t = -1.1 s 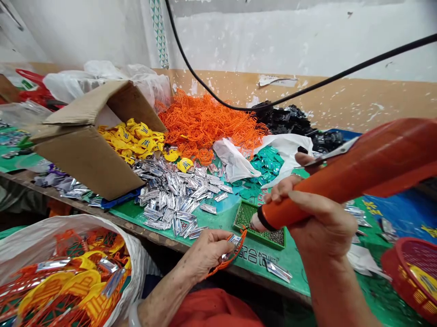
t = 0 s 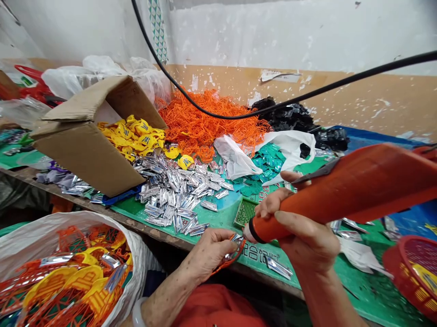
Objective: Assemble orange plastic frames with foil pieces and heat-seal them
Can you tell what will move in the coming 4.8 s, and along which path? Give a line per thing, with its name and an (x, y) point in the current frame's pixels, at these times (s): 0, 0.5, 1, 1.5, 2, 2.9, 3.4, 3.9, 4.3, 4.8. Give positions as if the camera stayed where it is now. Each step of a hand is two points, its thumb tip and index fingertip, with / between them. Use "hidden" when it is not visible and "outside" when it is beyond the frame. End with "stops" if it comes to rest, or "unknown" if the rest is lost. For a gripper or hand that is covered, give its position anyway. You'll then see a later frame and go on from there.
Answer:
orange electric screwdriver: (341, 193) (331, 202) (302, 175) (297, 175) (292, 174) (333, 168) (322, 202) (314, 201) (316, 197) (319, 196)
orange plastic frame with silver piece: (234, 250) (227, 244) (221, 238) (228, 235) (229, 234) (230, 240) stops
right hand: (276, 212)/(282, 178) (269, 217)/(281, 181) (269, 180)/(277, 169) (265, 178)/(271, 176) (261, 179)/(268, 171) (283, 182)/(293, 159) (278, 213)/(289, 183) (273, 211)/(284, 182) (277, 207)/(288, 181) (276, 209)/(285, 179)

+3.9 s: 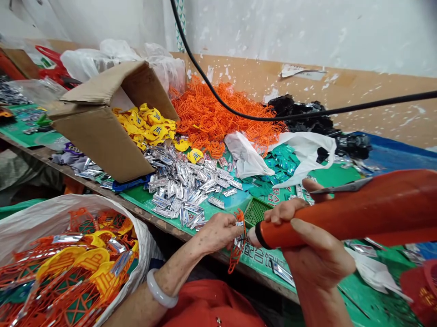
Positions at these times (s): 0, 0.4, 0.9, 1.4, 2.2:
orange electric screwdriver: (348, 213) (352, 208) (356, 208) (348, 209) (343, 219)
right hand: (295, 218)/(310, 187) (300, 214)/(316, 187) (300, 217)/(313, 184) (290, 215)/(301, 182) (270, 225)/(288, 191)

